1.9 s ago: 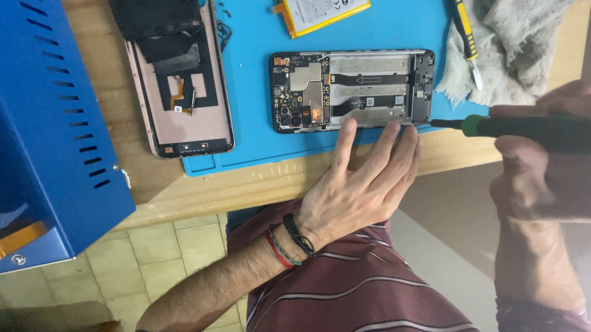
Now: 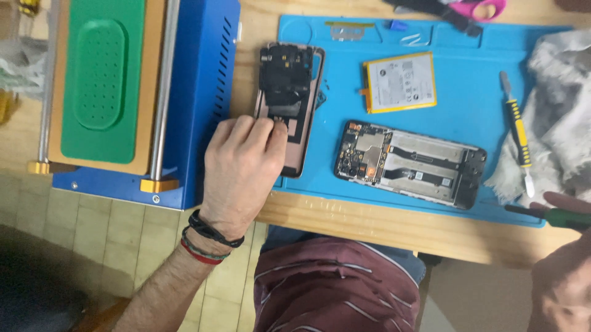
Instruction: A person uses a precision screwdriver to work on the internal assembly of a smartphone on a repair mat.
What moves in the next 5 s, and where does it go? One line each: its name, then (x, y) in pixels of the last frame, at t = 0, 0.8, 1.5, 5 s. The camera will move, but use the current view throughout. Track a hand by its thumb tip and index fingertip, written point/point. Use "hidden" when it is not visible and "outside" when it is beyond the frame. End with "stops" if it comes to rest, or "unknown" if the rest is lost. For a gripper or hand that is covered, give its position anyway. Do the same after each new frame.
green and black precision screwdriver: (565, 218) (587, 226) (590, 228) outside
left hand: (272, 123)/(278, 127) (276, 134)/(280, 144) (278, 109)/(268, 143) (442, 114)/(484, 121)
right hand: (558, 230)/(550, 194) outside outside outside

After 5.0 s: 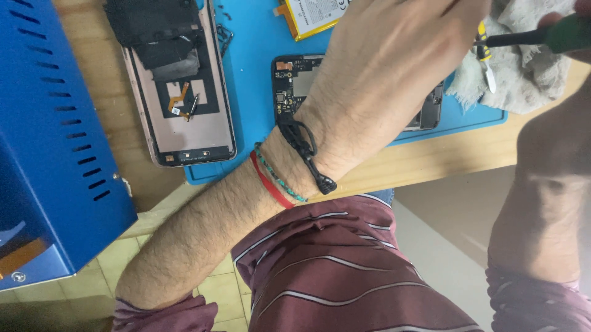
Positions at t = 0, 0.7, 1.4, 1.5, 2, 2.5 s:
green and black precision screwdriver: (573, 33) (521, 34) (517, 20) (517, 24) (515, 12) (517, 38)
left hand: (389, 23)/(446, 19) (407, 53)/(413, 59) (389, 53)/(408, 64) (392, 53)/(409, 61) (396, 47)/(401, 75) (456, 172)/(431, 102)
right hand: (587, 32)/(568, 13) (536, 28)/(505, 28) outside (550, 21)/(521, 22) (525, 25)/(518, 9) (541, 31)/(520, 41)

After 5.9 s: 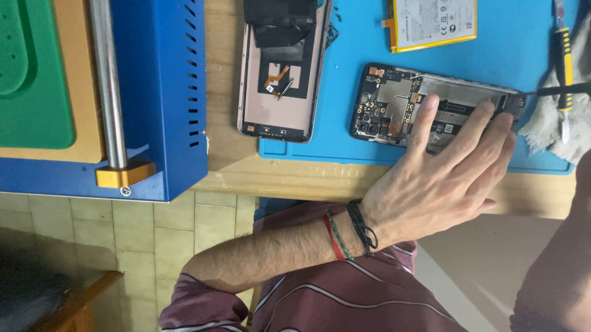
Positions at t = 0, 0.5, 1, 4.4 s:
left hand: (489, 181)/(506, 135) (491, 194)/(507, 137) (498, 200)/(513, 136) (574, 61)/(582, 87)

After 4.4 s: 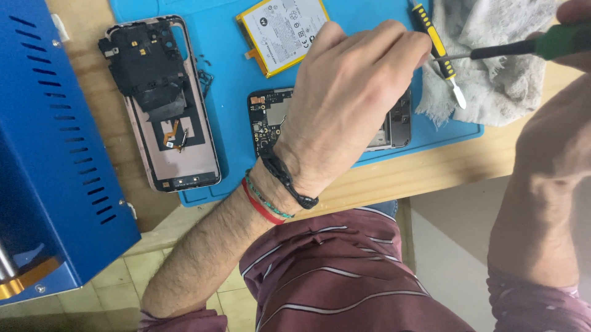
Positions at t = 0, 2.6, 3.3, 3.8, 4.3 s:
green and black precision screwdriver: (563, 41) hidden hidden (507, 48) (493, 54)
left hand: (398, 44)/(408, 67) (383, 49)/(391, 80) (412, 51)/(393, 75) (408, 66)/(395, 70) (417, 117)/(391, 87)

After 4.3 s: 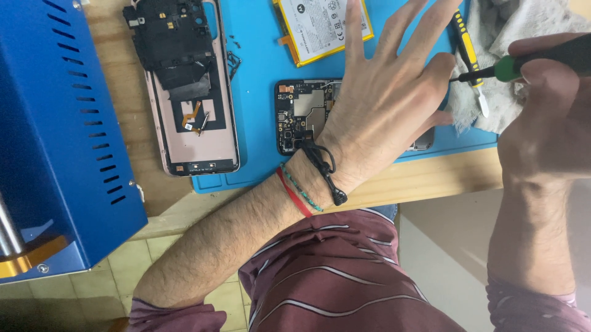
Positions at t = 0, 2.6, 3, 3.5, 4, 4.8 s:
left hand: (439, 121)/(422, 88) (161, 109)/(169, 139) (305, 116)/(289, 141) (374, 33)/(386, 64) (357, 55)/(373, 80) (355, 57)/(381, 71)
right hand: (544, 62)/(514, 71) (551, 63)/(521, 63) (523, 49)/(547, 35) (559, 67)/(529, 26) (524, 49)/(553, 41) (573, 62)/(533, 24)

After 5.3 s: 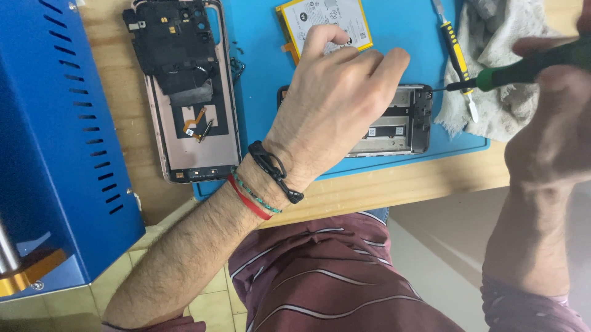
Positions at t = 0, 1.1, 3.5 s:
green and black precision screwdriver: (513, 73) (508, 75) (524, 101)
left hand: (353, 66)/(381, 74) (366, 65)/(388, 74) (421, 89)/(423, 109)
right hand: (558, 83)/(540, 82) (507, 60)/(545, 45) (541, 101)/(516, 90)

